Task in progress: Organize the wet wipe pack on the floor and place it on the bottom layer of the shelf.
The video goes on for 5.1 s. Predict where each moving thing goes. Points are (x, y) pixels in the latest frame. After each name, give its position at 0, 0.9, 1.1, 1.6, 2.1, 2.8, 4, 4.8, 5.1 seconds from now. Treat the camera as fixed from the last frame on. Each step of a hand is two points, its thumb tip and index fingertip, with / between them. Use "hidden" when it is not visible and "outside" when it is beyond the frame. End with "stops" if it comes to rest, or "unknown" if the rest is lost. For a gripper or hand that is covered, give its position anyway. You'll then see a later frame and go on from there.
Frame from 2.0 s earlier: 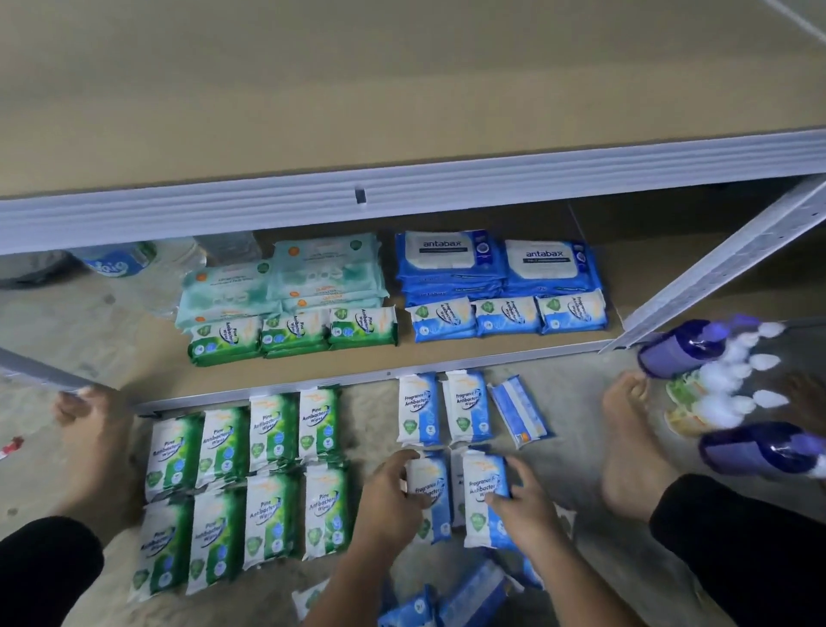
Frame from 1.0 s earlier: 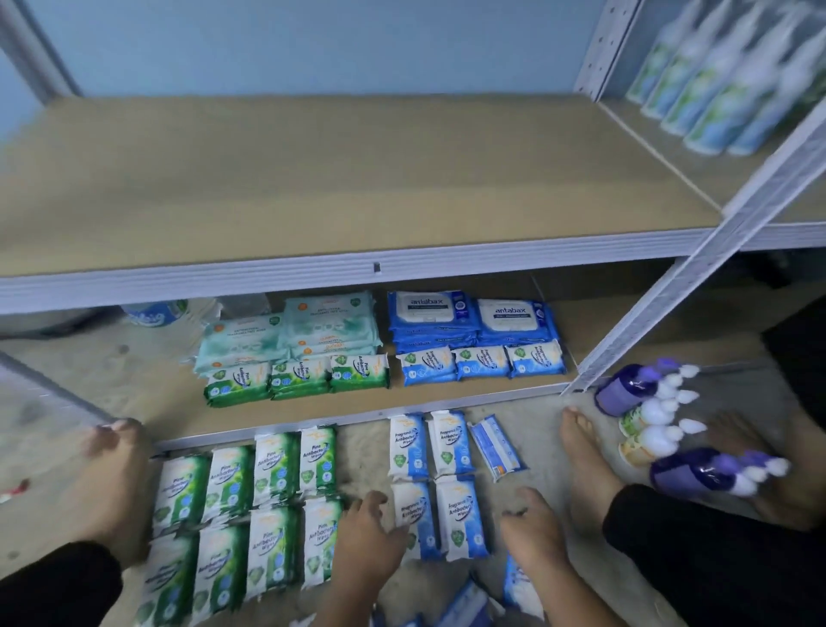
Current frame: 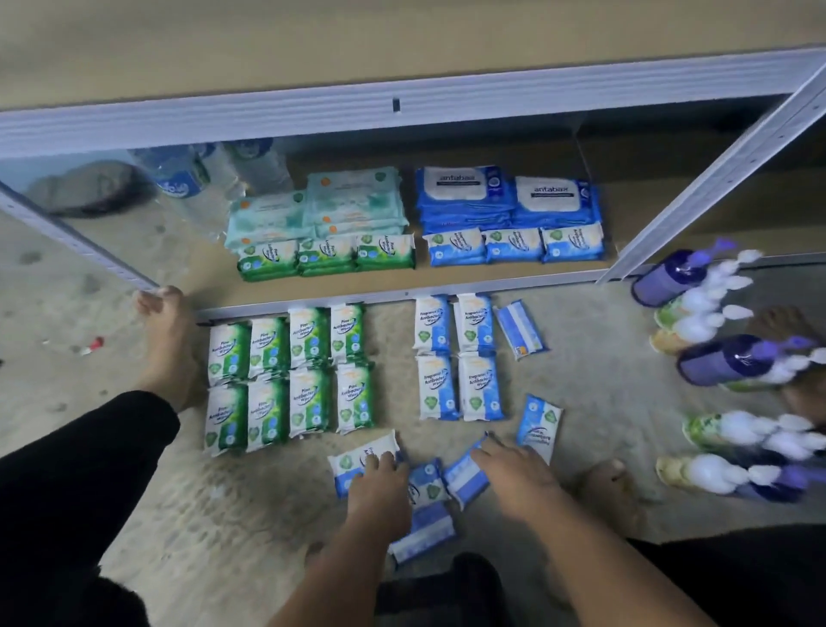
small blue-and-white wipe pack: (425, 483) (425, 487) (424, 487) (427, 472) (437, 430) (450, 418) (495, 339) (524, 323) (525, 320)
small blue-and-white wipe pack: (469, 474) (466, 480) (471, 479) (486, 443) (512, 429) (552, 411) (560, 394) (557, 326) (551, 323)
left hand: (404, 501)/(400, 459) (407, 494)/(401, 467) (412, 501)/(400, 468) (439, 502)/(418, 462) (430, 449)/(421, 397) (461, 418)/(450, 378) (498, 330)/(497, 304) (515, 325)/(518, 296) (531, 328)/(522, 298)
right hand: (501, 483)/(475, 450) (500, 484)/(467, 443) (495, 487)/(475, 451) (481, 447)/(480, 457) (501, 448)/(499, 439) (572, 396)/(585, 382) (556, 373)/(558, 362) (556, 322)/(566, 303) (552, 318)/(566, 294)

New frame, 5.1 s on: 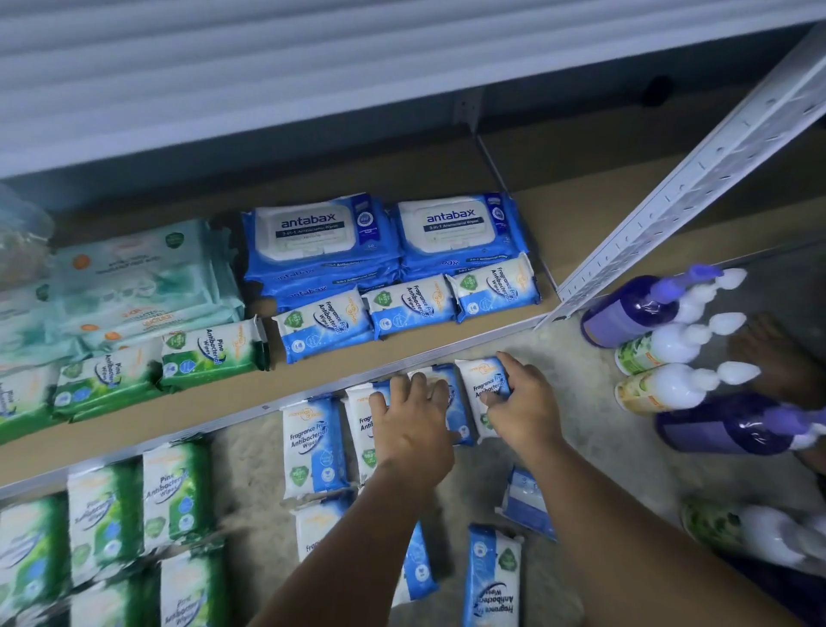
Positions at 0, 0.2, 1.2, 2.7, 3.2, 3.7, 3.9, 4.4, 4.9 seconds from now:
small blue-and-white wipe pack: outside outside outside outside outside outside outside outside (410, 567)
small blue-and-white wipe pack: (494, 577) (494, 577) (494, 577) (485, 613) outside outside outside outside (535, 552)
left hand: (457, 423)/(439, 378) (458, 419)/(438, 377) (347, 576)/(353, 556) outside outside outside outside outside outside/(381, 540)
right hand: (487, 393)/(499, 353) (481, 387)/(495, 347) (490, 537)/(495, 491) outside outside outside outside outside (522, 539)/(548, 478)

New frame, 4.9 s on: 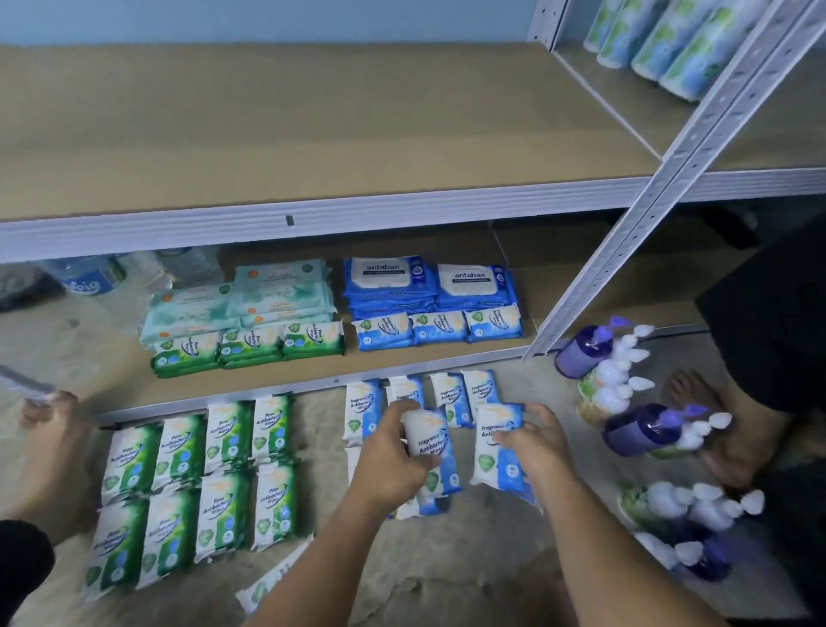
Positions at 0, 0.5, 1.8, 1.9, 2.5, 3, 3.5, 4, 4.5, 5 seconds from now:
small blue-and-white wipe pack: (519, 473) (519, 473) (519, 473) (519, 473) (490, 513) (402, 594) (421, 556) (432, 564) (476, 555) (487, 510)
small blue-and-white wipe pack: (431, 451) (460, 392) (453, 395) stops
small blue-and-white wipe pack: (502, 450) (493, 383) (488, 390) stops
small blue-and-white wipe pack: (274, 578) (274, 578) (274, 578) (274, 578) (274, 578) (294, 570) (306, 602) (322, 612) (345, 574) (388, 521)
left hand: (438, 459)/(424, 410) (459, 397)/(454, 362) (457, 398)/(453, 387) (454, 401)/(456, 397) (334, 545)/(341, 537) (294, 594)/(274, 566) (298, 619)/(298, 600) (322, 617)/(332, 527) (351, 543)/(343, 502) (389, 505)/(378, 462)
right hand: (495, 437)/(512, 410) (494, 381)/(496, 352) (518, 416)/(514, 405) (523, 442)/(520, 428) (485, 538)/(497, 508) (402, 576)/(394, 573) (413, 571)/(413, 531) (437, 583)/(452, 536) (488, 522)/(497, 510) (474, 503)/(495, 467)

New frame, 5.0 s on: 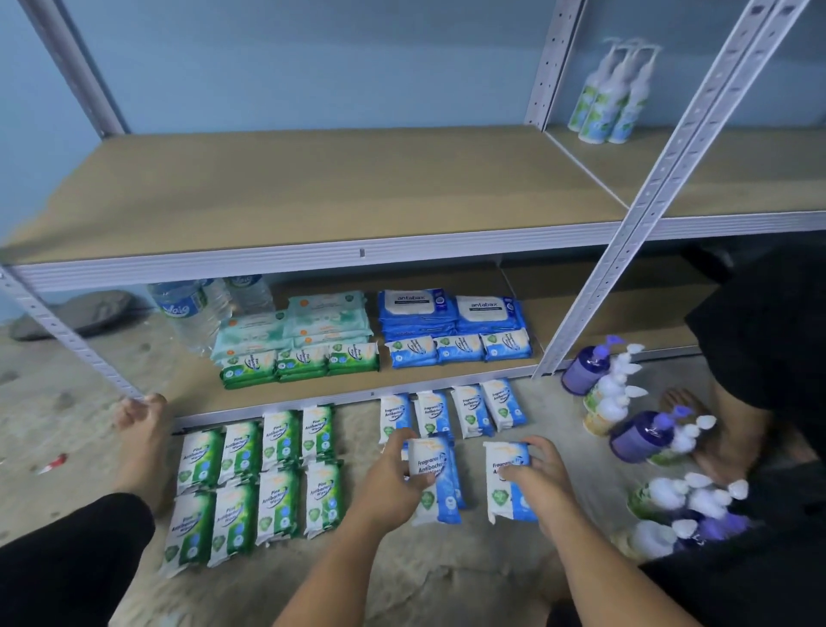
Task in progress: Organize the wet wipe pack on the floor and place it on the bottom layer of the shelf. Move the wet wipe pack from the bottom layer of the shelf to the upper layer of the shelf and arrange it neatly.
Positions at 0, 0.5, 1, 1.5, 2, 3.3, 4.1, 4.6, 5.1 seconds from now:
small blue-and-white wipe pack: (510, 481) (550, 452) (535, 456) (524, 465) (495, 462) hidden (480, 466) stops
small blue-and-white wipe pack: (434, 480) (472, 461) (489, 456) (489, 463) (474, 466) hidden hidden hidden hidden
left hand: (432, 473)/(422, 439) (475, 460)/(463, 429) (488, 456)/(480, 429) (479, 458)/(472, 435) (440, 457)/(441, 444) (348, 420)/(346, 406) (291, 326)/(277, 316) (304, 297)/(292, 298) (299, 305)/(292, 309)
right hand: (499, 477)/(515, 448) (546, 441)/(553, 419) (532, 445)/(539, 429) (529, 455)/(532, 439) (499, 459)/(501, 439) (443, 429)/(435, 416) (362, 325)/(362, 317) (330, 299)/(340, 311) (324, 299)/(340, 309)

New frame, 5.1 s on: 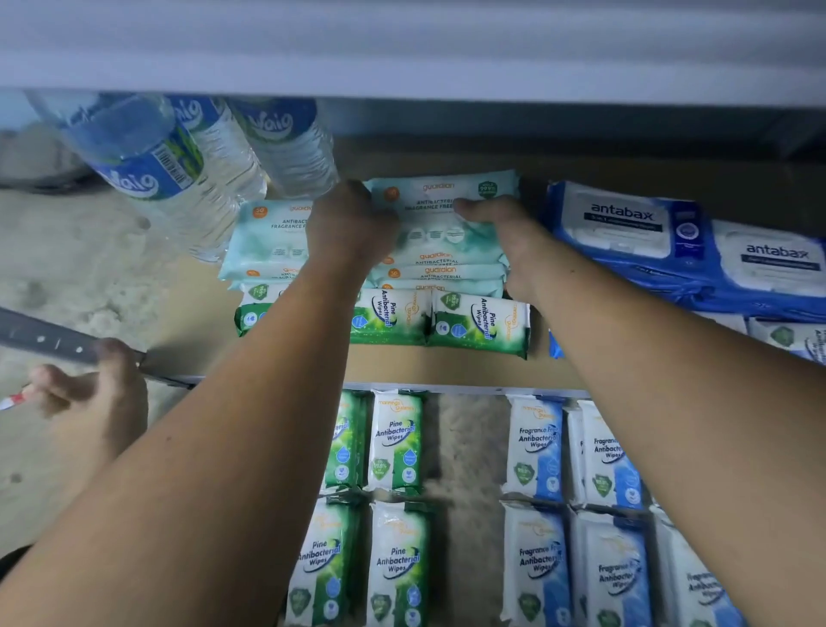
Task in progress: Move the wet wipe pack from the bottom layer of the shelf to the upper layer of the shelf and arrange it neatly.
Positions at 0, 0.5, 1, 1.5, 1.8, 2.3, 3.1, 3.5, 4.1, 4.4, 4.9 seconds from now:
stack of teal Guardian wipe packs: (436, 230) (439, 221) (473, 214) (464, 326) (463, 506) hidden hidden hidden hidden hidden hidden
left hand: (386, 199)/(369, 201) (386, 189)/(377, 217) (414, 193)/(413, 156) (397, 304)/(359, 227) (309, 477)/(210, 290) unknown
right hand: (442, 196)/(460, 211) (451, 203)/(473, 201) (493, 190)/(500, 186) (499, 329)/(501, 290) (557, 497)/(818, 259) unknown

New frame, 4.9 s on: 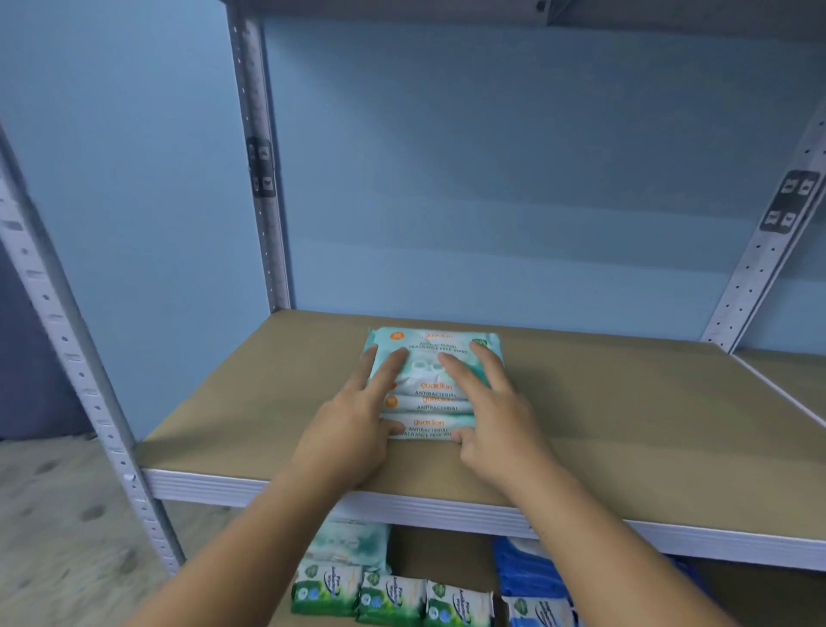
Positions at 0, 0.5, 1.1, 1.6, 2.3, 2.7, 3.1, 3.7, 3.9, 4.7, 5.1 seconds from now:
stack of teal Guardian wipe packs: (432, 380) (424, 331) (426, 310) (425, 311) (424, 309) (426, 310) (422, 312) (422, 312) (422, 312) hidden hidden
left hand: (395, 419)/(399, 344) (397, 360)/(400, 304) (402, 333)/(399, 283) (384, 327)/(362, 327) (391, 314)/(366, 309) (384, 325)/(378, 292) (346, 414)/(363, 393) outside (254, 606)/(273, 580) (316, 529)/(310, 519) (320, 537)/(319, 526)
right hand: (461, 430)/(445, 352) (445, 369)/(434, 310) (443, 349)/(444, 293) (457, 339)/(473, 288) (455, 320)/(475, 286) (462, 334)/(500, 290) (443, 441)/(449, 377) outside (381, 612)/(379, 584) (375, 538)/(389, 505) (377, 545)/(395, 501)

